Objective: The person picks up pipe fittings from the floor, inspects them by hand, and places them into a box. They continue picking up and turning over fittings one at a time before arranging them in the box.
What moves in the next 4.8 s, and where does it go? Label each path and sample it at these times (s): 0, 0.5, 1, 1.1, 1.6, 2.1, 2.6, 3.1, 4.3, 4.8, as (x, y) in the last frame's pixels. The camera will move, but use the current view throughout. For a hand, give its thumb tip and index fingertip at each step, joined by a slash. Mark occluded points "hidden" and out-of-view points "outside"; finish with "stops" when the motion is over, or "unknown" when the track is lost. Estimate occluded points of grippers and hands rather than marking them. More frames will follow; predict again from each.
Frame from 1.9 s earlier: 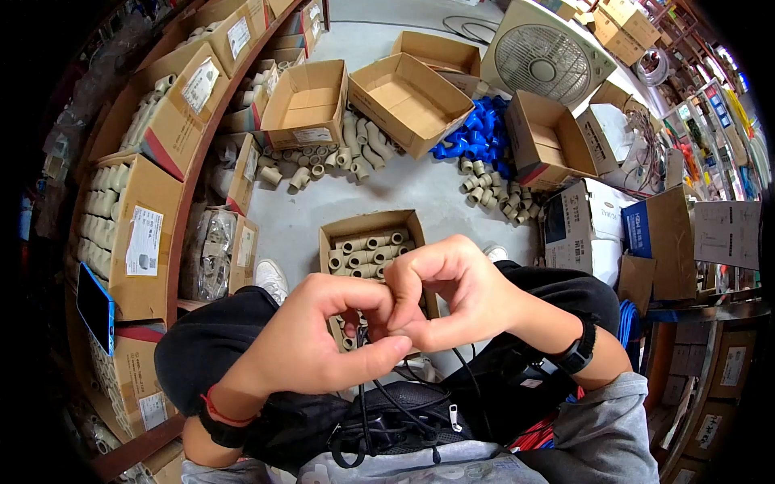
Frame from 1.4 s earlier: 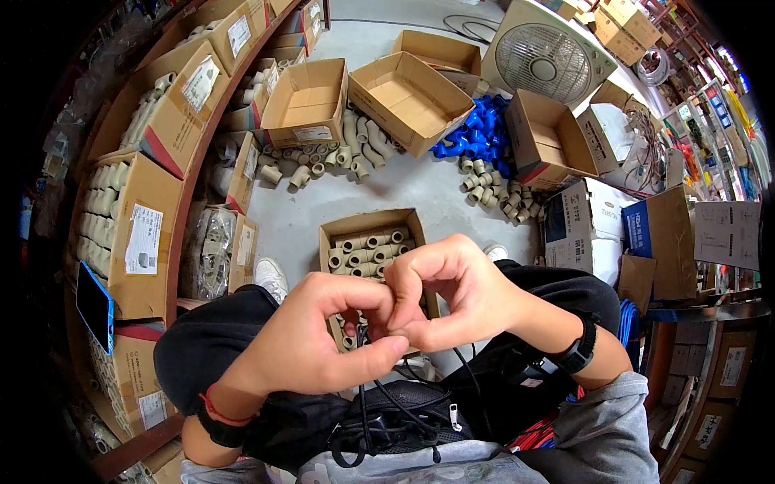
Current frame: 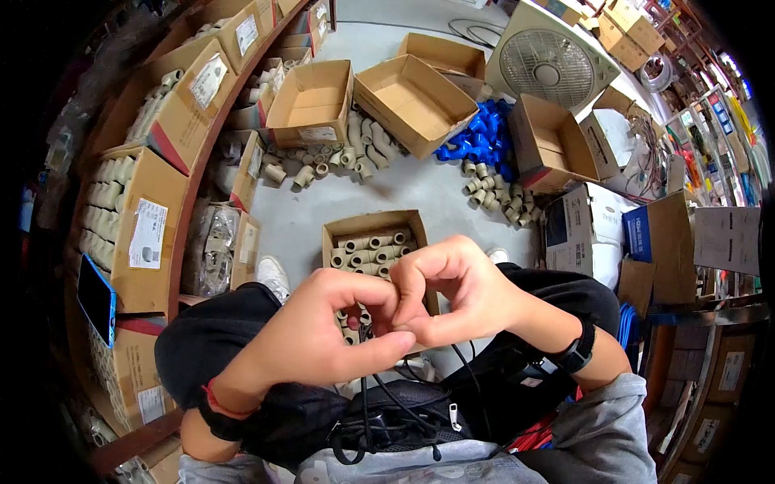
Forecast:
beige plastic tee pipe fitting: (364, 168) (364, 168) (364, 168) (364, 168) (364, 168) (370, 169) (351, 160) (445, 357) (361, 286) (357, 255)
left hand: (412, 344)/(388, 340) (388, 312)/(386, 307) (315, 200)/(315, 203) (318, 195)/(317, 198) (363, 157)/(361, 155) (361, 159)/(358, 165) (315, 140)/(323, 143) (308, 256)/(322, 226) (304, 254)/(364, 252) (343, 273)/(357, 233)
right hand: (409, 333)/(409, 325) (391, 298)/(387, 294) (419, 166)/(415, 170) (405, 170)/(400, 175) (379, 164)/(374, 180) (371, 164)/(377, 168) (370, 152)/(368, 157) (494, 317)/(397, 306) (396, 281)/(406, 254) (391, 263)/(392, 223)

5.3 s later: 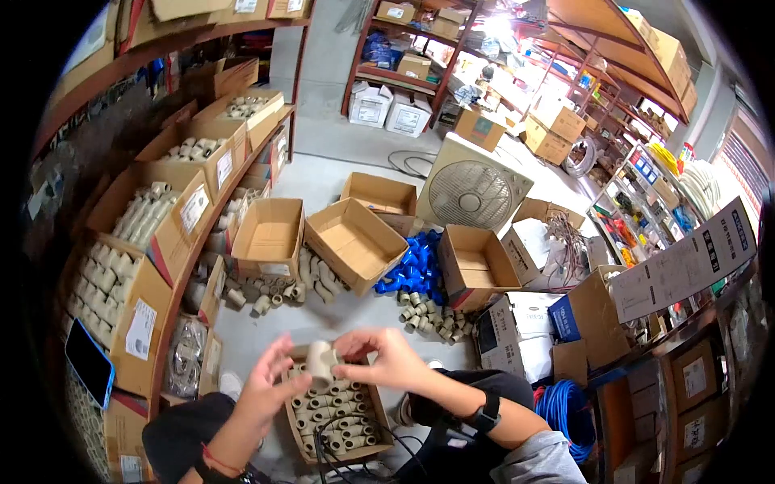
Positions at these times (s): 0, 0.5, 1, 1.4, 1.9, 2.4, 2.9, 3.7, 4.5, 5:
beige plastic tee pipe fitting: (322, 363) (329, 394) (325, 422) (326, 422) hidden hidden hidden hidden hidden hidden
beige plastic tee pipe fitting: (298, 292) (298, 292) (298, 292) (298, 292) (298, 292) (298, 292) (296, 288) (329, 244) (377, 397) (371, 405)
left hand: (303, 373)/(293, 342) (256, 339)/(259, 324) (250, 345)/(255, 338) (247, 345)/(253, 343) (243, 327)/(248, 320) (272, 296)/(277, 298) (282, 286)/(293, 299) (279, 232)/(300, 243) (294, 350)/(314, 344) (295, 349)/(317, 350)
right hand: (340, 368)/(341, 351) (335, 402)/(333, 390) (331, 428)/(328, 415) (332, 428)/(329, 415) (315, 381)/(318, 370) (309, 280)/(310, 278) (301, 298)/(304, 282) (348, 236)/(334, 243) (416, 371)/(326, 396) (420, 389)/(319, 392)

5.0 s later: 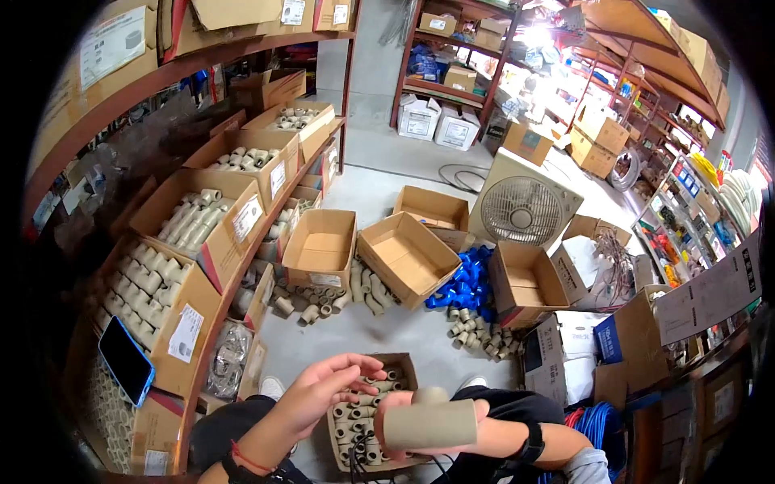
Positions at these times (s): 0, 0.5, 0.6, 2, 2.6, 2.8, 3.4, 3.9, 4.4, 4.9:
beige plastic tee pipe fitting: (430, 423) (380, 367) (379, 363) (393, 394) (382, 417) (393, 419) (389, 387) (375, 372) (388, 379) (404, 389)
left hand: (356, 367)/(377, 368) (337, 355)/(353, 347) (347, 362)/(353, 348) (377, 396)/(374, 349) (365, 378)/(383, 361) (366, 368)/(395, 373) (379, 384)/(394, 377) (375, 381)/(378, 353) (400, 412)/(386, 348) (408, 426)/(393, 355)
right hand: (480, 410)/(378, 410) (407, 359)/(383, 368) (400, 360)/(385, 365) (408, 407)/(410, 383) (399, 433)/(402, 406) (407, 432)/(410, 405) (414, 416)/(402, 399) (397, 411)/(415, 407) (390, 406)/(393, 410) (404, 413)/(397, 403)

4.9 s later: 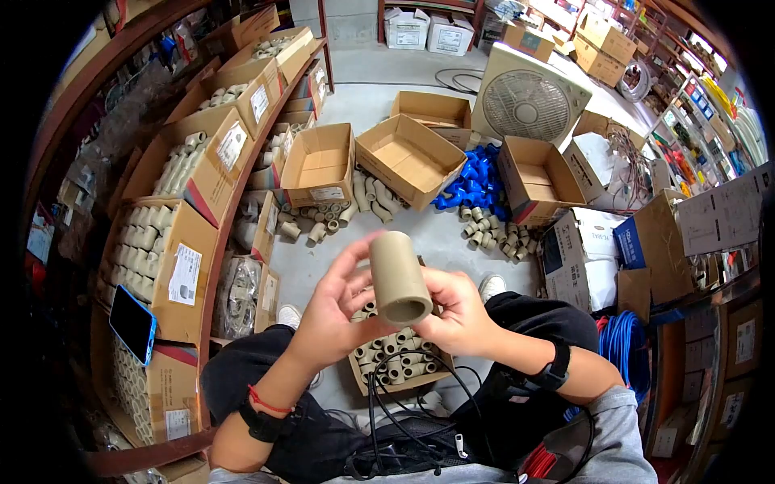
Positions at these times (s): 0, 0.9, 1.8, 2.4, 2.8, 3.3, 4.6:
beige plastic tee pipe fitting: (400, 280) (401, 271) (392, 286) (392, 281) (393, 287) (360, 357) (367, 286)
left hand: (406, 325)/(382, 238) (405, 316)/(400, 281) (403, 330)/(397, 274) (404, 328)/(395, 267) (309, 282)/(391, 234) (271, 248)/(385, 223) (334, 258)/(338, 254)
right hand: (401, 309)/(393, 298) (399, 308)/(395, 307) (401, 320)/(384, 295) (397, 319)/(388, 298) (405, 315)/(398, 318) (386, 377)/(370, 361) (376, 297)/(393, 290)

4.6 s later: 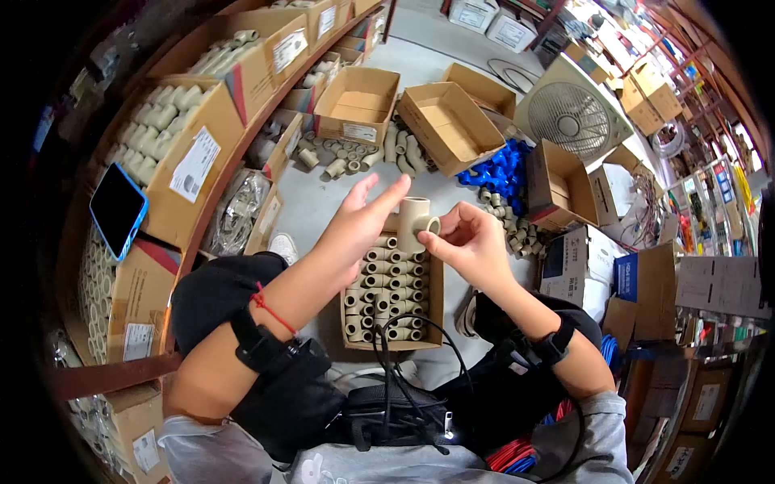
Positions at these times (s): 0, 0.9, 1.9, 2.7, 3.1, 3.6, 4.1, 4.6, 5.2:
beige plastic tee pipe fitting: (335, 168) (335, 168) (335, 168) (335, 168) (335, 168) (335, 168) (337, 168) (375, 154) (502, 209)
left hand: (405, 180)/(392, 183) (400, 201)/(397, 202) (402, 203)/(397, 205) (348, 159)/(349, 160) (314, 159)/(312, 163) (328, 172)/(325, 179) (324, 166)/(332, 173) (360, 128)/(365, 145) (426, 142)/(429, 161)
right hand: (423, 239)/(440, 237) (390, 287)/(393, 270) (384, 287)/(385, 272) (396, 222)/(404, 213) (403, 157)/(397, 170) (340, 175)/(345, 154) (334, 179)/(351, 154) (372, 156)/(375, 151) (562, 241)/(464, 165)

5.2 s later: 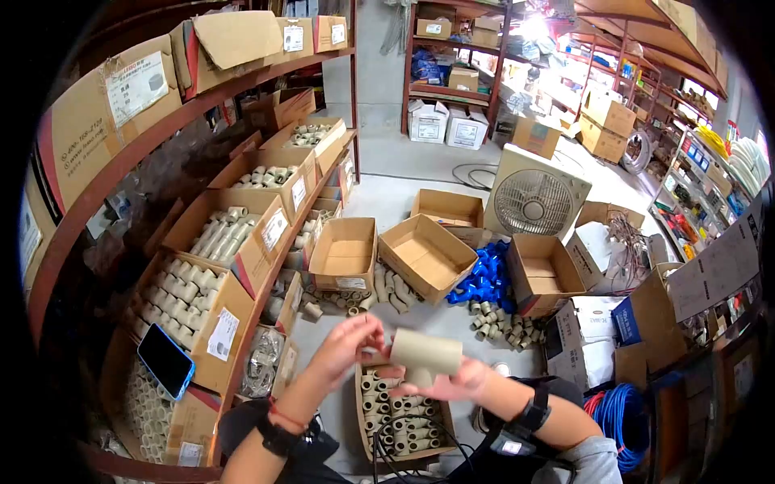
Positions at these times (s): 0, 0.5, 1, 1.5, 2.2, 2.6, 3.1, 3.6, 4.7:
beige plastic tee pipe fitting: (425, 356) (423, 418) (418, 408) (408, 375) stops
left hand: (371, 319)/(377, 331) (374, 346)/(382, 355) (391, 350)/(404, 354) (406, 377)/(423, 353) stops
right hand: (458, 373)/(391, 336) (469, 422)/(372, 407) (461, 405)/(377, 394) (441, 373)/(399, 371) (439, 379)/(400, 370) (436, 381)/(399, 369) stops

